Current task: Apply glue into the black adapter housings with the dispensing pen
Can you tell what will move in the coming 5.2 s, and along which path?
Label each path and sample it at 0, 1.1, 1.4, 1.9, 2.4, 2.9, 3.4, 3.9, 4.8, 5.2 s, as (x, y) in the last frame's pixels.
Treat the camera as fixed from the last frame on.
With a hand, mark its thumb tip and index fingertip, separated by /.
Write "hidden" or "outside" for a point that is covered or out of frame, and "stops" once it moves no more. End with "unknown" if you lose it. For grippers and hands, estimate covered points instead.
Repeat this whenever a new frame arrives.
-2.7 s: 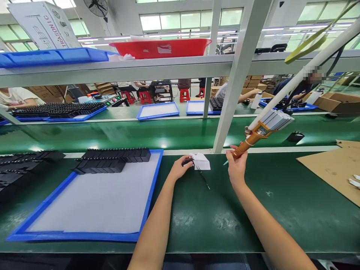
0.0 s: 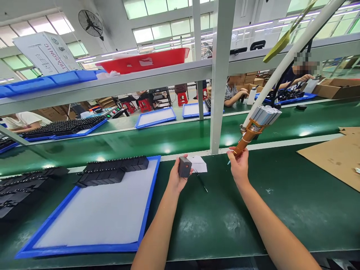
gold and silver glue dispensing pen: (250, 133) (251, 132) (252, 131) (251, 131) (253, 124) stops
black adapter housing: (184, 167) (182, 169) (183, 170) (182, 168) (192, 170) (172, 164) (180, 168) (184, 172) (185, 177) (187, 168)
folded white paper: (198, 164) (198, 164) (198, 164) (198, 164) (198, 164) (196, 164) (218, 169) stops
left hand: (179, 156)/(187, 156) (178, 159)/(186, 156) (179, 161)/(186, 157) (178, 160)/(185, 157) (189, 160)/(198, 160) (171, 156)/(172, 157) (187, 169)/(182, 161) (178, 172)/(181, 166) (179, 166)/(182, 164) (200, 177)/(191, 156)
right hand: (229, 152)/(235, 147) (229, 152)/(238, 144) (229, 152)/(240, 143) (229, 154)/(246, 142) (196, 181)/(201, 160) (195, 180)/(193, 169) (193, 174)/(187, 168) (189, 177)/(186, 168) (192, 180)/(192, 172) (198, 163)/(194, 165)

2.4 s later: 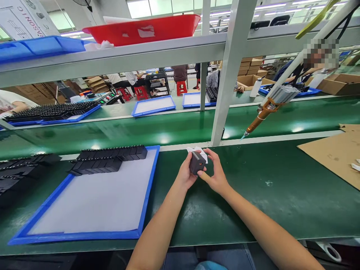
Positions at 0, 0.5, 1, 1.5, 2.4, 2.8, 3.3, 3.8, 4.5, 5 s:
black adapter housing: (197, 162) (173, 155) (180, 159) (184, 163) (185, 169) (189, 160) (197, 164) (177, 169) (115, 164) (116, 164)
black adapter housing: (158, 141) (158, 141) (158, 141) (158, 141) (158, 141) (158, 141) (158, 141) (158, 141) (158, 141) (148, 132)
folded white paper: (201, 154) (197, 155) (220, 161) stops
left hand: (191, 151)/(200, 151) (171, 146)/(172, 147) (187, 160)/(182, 151) (178, 163)/(181, 157) (179, 157)/(182, 155) (203, 168)/(194, 147) (207, 169)/(200, 150) (185, 170)/(181, 153) (124, 166)/(120, 151) (152, 138)/(143, 131)
right hand: (198, 172)/(205, 151) (196, 171)/(193, 161) (194, 165)/(188, 159) (189, 168)/(187, 159) (193, 171)/(193, 163) (200, 154)/(196, 156) (203, 156)/(196, 160) (190, 174)/(190, 164) (183, 185)/(177, 175) (185, 180)/(179, 172)

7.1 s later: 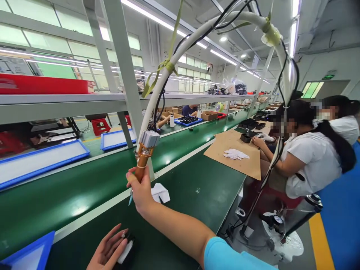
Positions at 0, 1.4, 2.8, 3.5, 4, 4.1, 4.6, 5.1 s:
gold and silver glue dispensing pen: (142, 160) (123, 174) (107, 190) (115, 178) (125, 172) (126, 172) (131, 168) (133, 167)
black adapter housing: (124, 248) (84, 255) (102, 247) (94, 256) (98, 249) (99, 250) (99, 257) (112, 248)
left hand: (124, 233)/(120, 223) (113, 242)/(104, 234) (122, 244)/(112, 233) (117, 250)/(112, 238) (115, 242)/(120, 227) (113, 248)/(122, 229) (119, 243)/(123, 227) (126, 243)/(123, 230)
right hand: (129, 173)/(134, 169) (119, 188)/(122, 184) (114, 200)/(114, 200) (132, 185)/(123, 180) (134, 178)/(128, 174) (134, 178)/(129, 174) (133, 178)/(130, 173) (133, 177)/(131, 172)

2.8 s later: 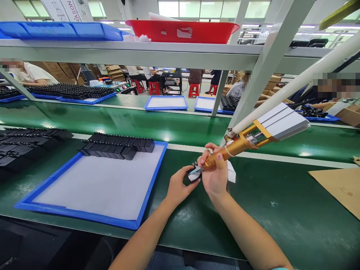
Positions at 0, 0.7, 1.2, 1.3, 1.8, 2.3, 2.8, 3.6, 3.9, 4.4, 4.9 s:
gold and silver glue dispensing pen: (239, 145) (241, 137) (242, 137) (242, 136) (243, 135) (244, 135) (243, 135) (244, 136) (255, 139) (283, 144) (280, 142)
black adapter housing: (194, 174) (188, 174) (190, 172) (190, 173) (189, 178) (194, 179) (194, 182) hidden hidden (187, 173) (189, 175)
left hand: (198, 180)/(194, 168) (191, 180)/(190, 170) (191, 174)/(196, 169) (190, 176)/(197, 171) (194, 177)/(198, 170) (195, 181)/(196, 171) (196, 178)/(195, 172) (192, 173)/(191, 169) stops
right hand: (218, 153)/(214, 152) (234, 151)/(223, 141) (234, 146)/(225, 138) (233, 145)/(226, 138) (231, 144)/(226, 138) (230, 143)/(227, 137) (230, 143)/(226, 138) (230, 143)/(228, 138) (237, 148)/(243, 145) (254, 158)/(265, 153) (252, 160)/(262, 152)

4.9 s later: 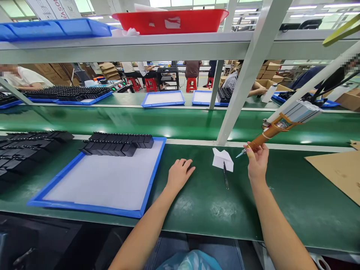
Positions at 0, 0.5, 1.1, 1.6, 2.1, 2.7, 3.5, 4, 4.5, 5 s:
gold and silver glue dispensing pen: (273, 130) (273, 131) (270, 130) (271, 129) (268, 130) (269, 129) (267, 130) (266, 130) (270, 127) (278, 121)
black adapter housing: (188, 167) (191, 166) (192, 172) (193, 175) (182, 170) (130, 150) (128, 151) (128, 150) (130, 150) (135, 150)
left hand: (191, 166)/(192, 162) (191, 167)/(193, 163) (188, 159)/(194, 162) (188, 162)/(195, 164) (184, 166)/(184, 153) (138, 149)/(138, 140) (133, 152)/(127, 162) (136, 153)/(131, 163) stops
right hand: (248, 149)/(257, 141) (247, 149)/(257, 141) (242, 151)/(257, 139) (241, 151)/(257, 139) (240, 151)/(255, 138) (237, 151)/(251, 137) (235, 154)/(254, 137) (233, 154)/(251, 137) (238, 150)/(257, 138) (220, 162)/(218, 153)

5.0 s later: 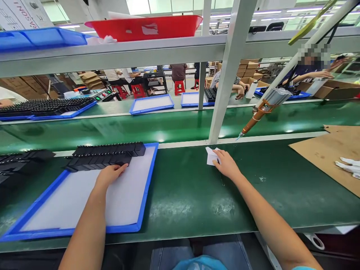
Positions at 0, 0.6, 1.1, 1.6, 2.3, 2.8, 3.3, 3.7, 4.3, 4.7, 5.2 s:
folded white paper: (213, 156) (221, 153) stops
black tweezers: hidden hidden (222, 179) (204, 174) (199, 176) (197, 175) (198, 173) (197, 174) (196, 174) (196, 176) (195, 178)
left hand: (128, 164)/(123, 173) (128, 164)/(123, 172) (139, 168)/(134, 167) (198, 179)/(196, 177) (184, 167)/(181, 159) (196, 177)/(195, 172) (194, 177)/(194, 173) (192, 175)/(195, 172) (195, 176)/(196, 174) (201, 180)/(199, 175) (204, 181)/(203, 177)
right hand: (214, 160)/(212, 152) (218, 159)/(220, 151) (214, 171)/(206, 167) (210, 170)/(202, 167) (201, 169)/(205, 174) (202, 178)/(199, 176) (199, 177)/(195, 169) (198, 177)/(197, 175) (199, 174)/(198, 176) (200, 172)/(201, 177) (199, 176)/(204, 180)

